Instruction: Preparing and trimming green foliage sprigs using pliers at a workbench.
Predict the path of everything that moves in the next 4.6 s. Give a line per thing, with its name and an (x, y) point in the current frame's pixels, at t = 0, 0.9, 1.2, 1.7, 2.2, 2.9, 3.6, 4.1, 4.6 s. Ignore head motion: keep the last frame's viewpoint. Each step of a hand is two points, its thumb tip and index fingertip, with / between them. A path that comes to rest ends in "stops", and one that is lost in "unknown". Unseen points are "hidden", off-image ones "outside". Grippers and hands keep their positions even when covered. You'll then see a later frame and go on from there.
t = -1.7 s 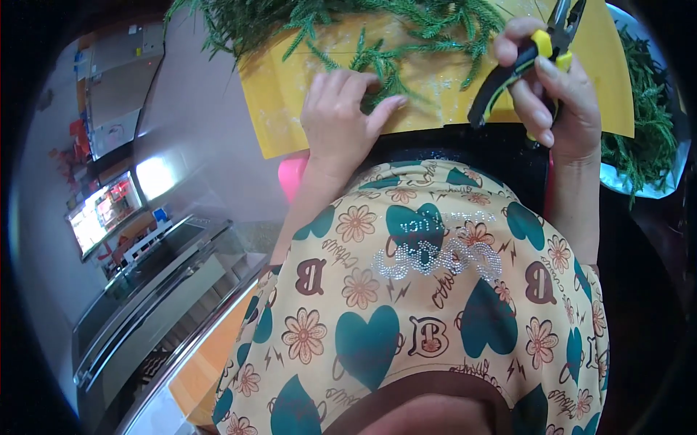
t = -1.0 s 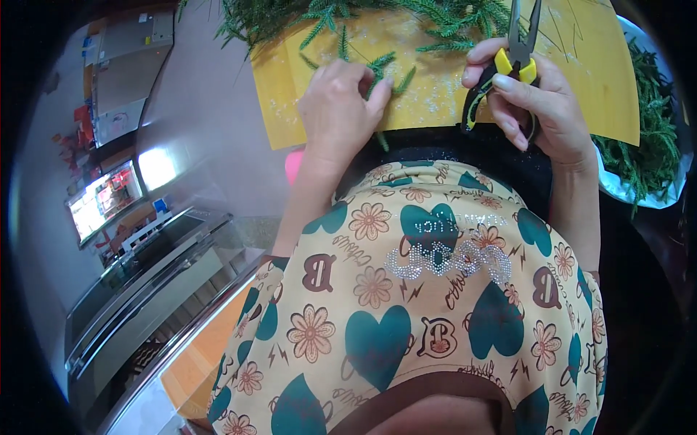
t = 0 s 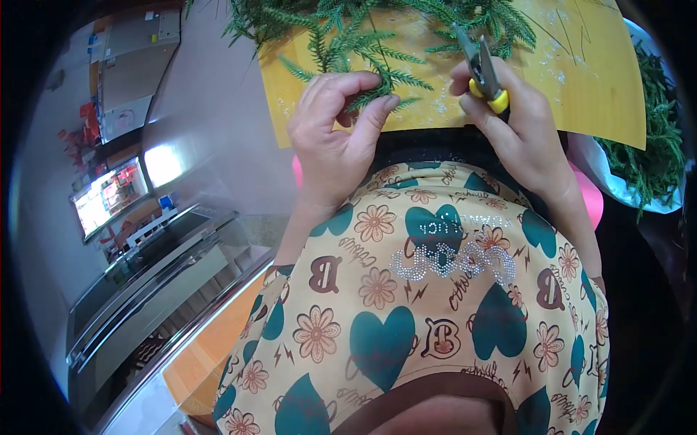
yellow and black needle-nose pliers: (487, 85) (469, 83) (461, 87) (457, 88) (469, 99) (486, 83) (570, 48) (527, 45) hidden
small green foliage sprig: (372, 76) (423, 76) (431, 70) (438, 73) (450, 91) (462, 109) (483, 40) hidden hidden
small bunch of green sprigs: (474, 22) (474, 22) (474, 22) (474, 22) (474, 22) (474, 22) outside outside hidden
left hand: (391, 98)/(374, 86) (436, 118)/(430, 97) (434, 111)/(440, 91) (435, 114)/(443, 95) (450, 127)/(455, 107) (439, 114)/(458, 116) (464, 48)/(468, 20) (322, 8)/outside unknown
right hand: (473, 101)/(462, 74) (491, 94)/(478, 53) (485, 94)/(477, 58) (487, 95)/(476, 57) (476, 95)/(481, 77) (480, 78)/(493, 67) (560, 34)/(538, 37) (512, 46)/(493, 34) (452, 84)/(450, 78)

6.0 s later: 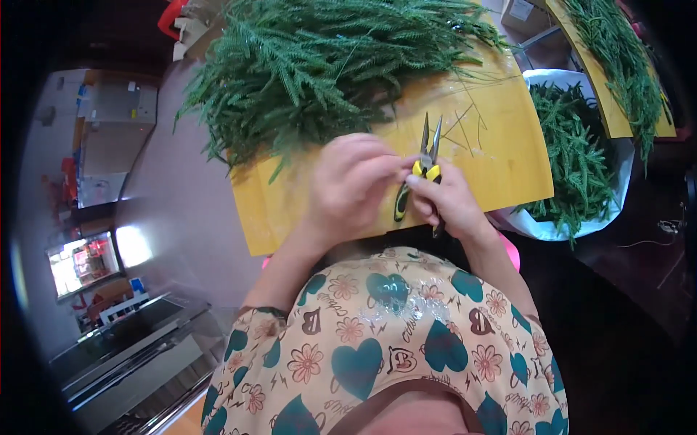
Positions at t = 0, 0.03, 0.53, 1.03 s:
yellow and black needle-nose pliers: (426, 166) (429, 166) (383, 197) (320, 181)
left hand: (394, 177)/(396, 164) (376, 181)/(376, 169) (304, 208)/(296, 200) (276, 206)/(265, 200)
right hand: (414, 172)/(409, 162) (414, 174)/(408, 164) (380, 209)/(374, 188) (336, 190)/(322, 174)

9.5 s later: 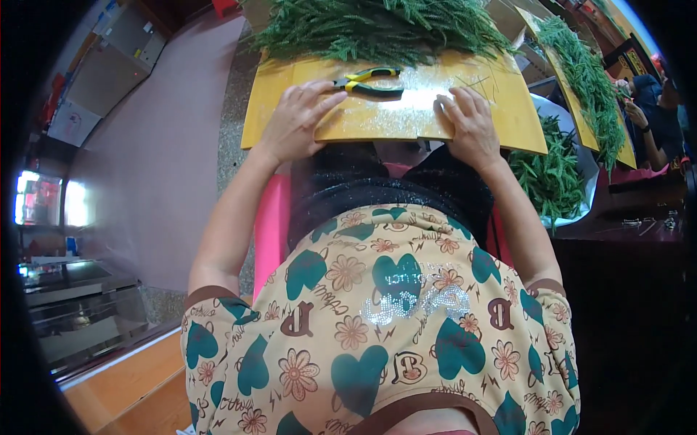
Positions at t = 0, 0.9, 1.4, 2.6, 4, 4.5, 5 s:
yellow wooden work board: (389, 70) (387, 85) (383, 75) (389, 55) (387, 52) stops
left hand: (325, 132)/(345, 93) (266, 99)/(241, 85) (261, 94)/(258, 113) (265, 67)/(259, 85) (263, 59)/(254, 78) stops
right hand: (449, 115)/(443, 98) (518, 124)/(534, 114) (526, 118)/(531, 128) (518, 91)/(526, 103) (513, 88)/(521, 101) stops

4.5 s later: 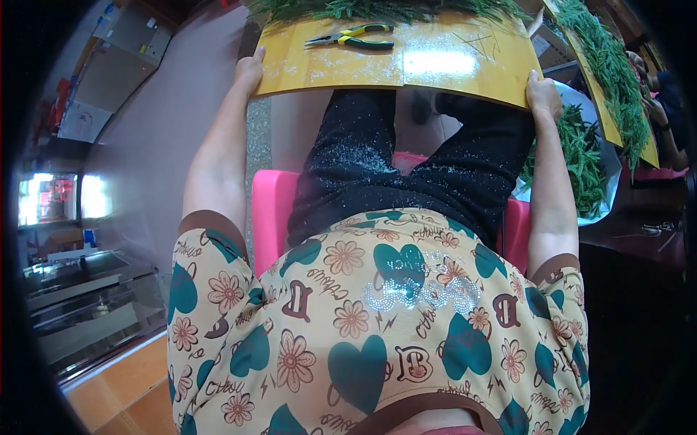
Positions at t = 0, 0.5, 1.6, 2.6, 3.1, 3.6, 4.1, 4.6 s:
yellow wooden work board: (396, 29) (392, 32) (391, 33) (392, 37) (387, 43) (388, 44) (391, 53) (399, 56)
left hand: (263, 47)/(257, 66) (260, 49)/(252, 66) (261, 48)/(253, 65) (261, 48)/(253, 63) (259, 63)/(257, 75) (259, 66)/(258, 79) (256, 75)/(261, 90) (249, 71)/(252, 84)
right hand: (532, 70)/(540, 84) (531, 68)/(539, 81) (529, 70)/(539, 83) (531, 70)/(540, 82) (535, 82)/(542, 94) (536, 81)/(542, 91) (540, 87)/(548, 96) (537, 86)/(544, 92)

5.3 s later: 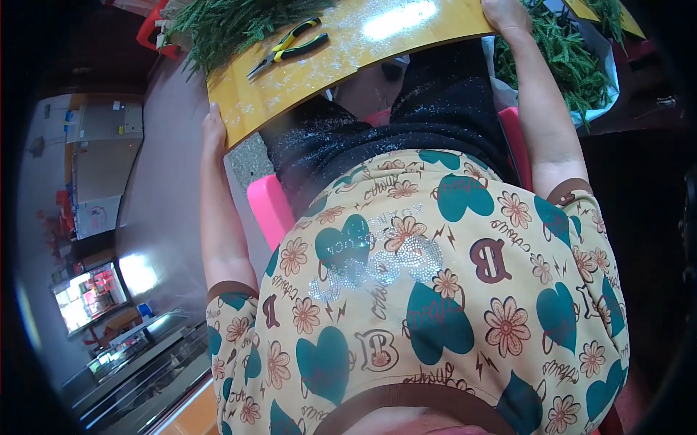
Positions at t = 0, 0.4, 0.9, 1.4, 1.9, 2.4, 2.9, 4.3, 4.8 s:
long green foliage sprig: hidden hidden hidden hidden hidden hidden outside (305, 67) (299, 100)
left hand: (213, 103)/(226, 111) (213, 103)/(223, 110) (213, 104)/(224, 113) (220, 102)/(228, 113) (219, 97)/(213, 100) (234, 11)/(223, 5) outside (243, 99)/(269, 85) (256, 89)/(269, 80)
right hand: outside outside outside outside outside outside outside (361, 56)/(340, 41) (346, 127)/(331, 116)

